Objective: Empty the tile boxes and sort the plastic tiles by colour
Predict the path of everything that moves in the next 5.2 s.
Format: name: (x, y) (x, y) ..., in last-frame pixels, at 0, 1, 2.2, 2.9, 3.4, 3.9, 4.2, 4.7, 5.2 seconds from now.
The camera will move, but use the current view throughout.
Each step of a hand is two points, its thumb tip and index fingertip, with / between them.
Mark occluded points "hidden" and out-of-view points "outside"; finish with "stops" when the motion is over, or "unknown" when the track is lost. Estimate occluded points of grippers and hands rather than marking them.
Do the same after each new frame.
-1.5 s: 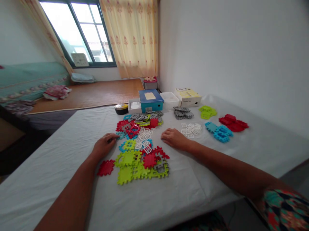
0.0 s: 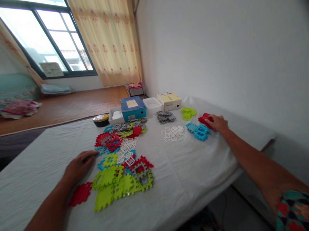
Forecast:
red plastic tile: (141, 164) (135, 166) (210, 122) hidden hidden hidden hidden hidden hidden
red plastic tile: hidden hidden (145, 159) (145, 157) (150, 146) (190, 127) (208, 118) hidden hidden
grey square frame tile: (140, 170) (140, 170) (140, 170) (140, 170) (140, 170) (140, 170) (140, 170) (144, 164) (149, 148)
right hand: (206, 119)/(210, 118) (148, 171)/(137, 164) (212, 124)/(215, 123) (148, 165)/(138, 158) (156, 148)/(145, 146) unknown

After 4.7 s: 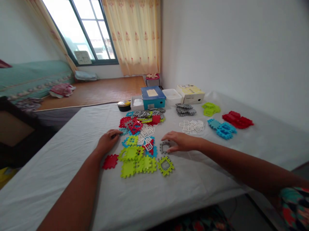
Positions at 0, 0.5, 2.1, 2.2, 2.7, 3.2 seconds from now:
grey square frame tile: (166, 147) (170, 134) hidden hidden hidden hidden
heap of mixed-colour plastic tiles: (141, 124) (141, 124) hidden (140, 124) (137, 133) (137, 136)
left hand: (119, 136)/(122, 134) (119, 136)/(122, 134) (118, 134)/(121, 131) stops
right hand: (169, 151)/(163, 142) (174, 138)/(168, 132) unknown

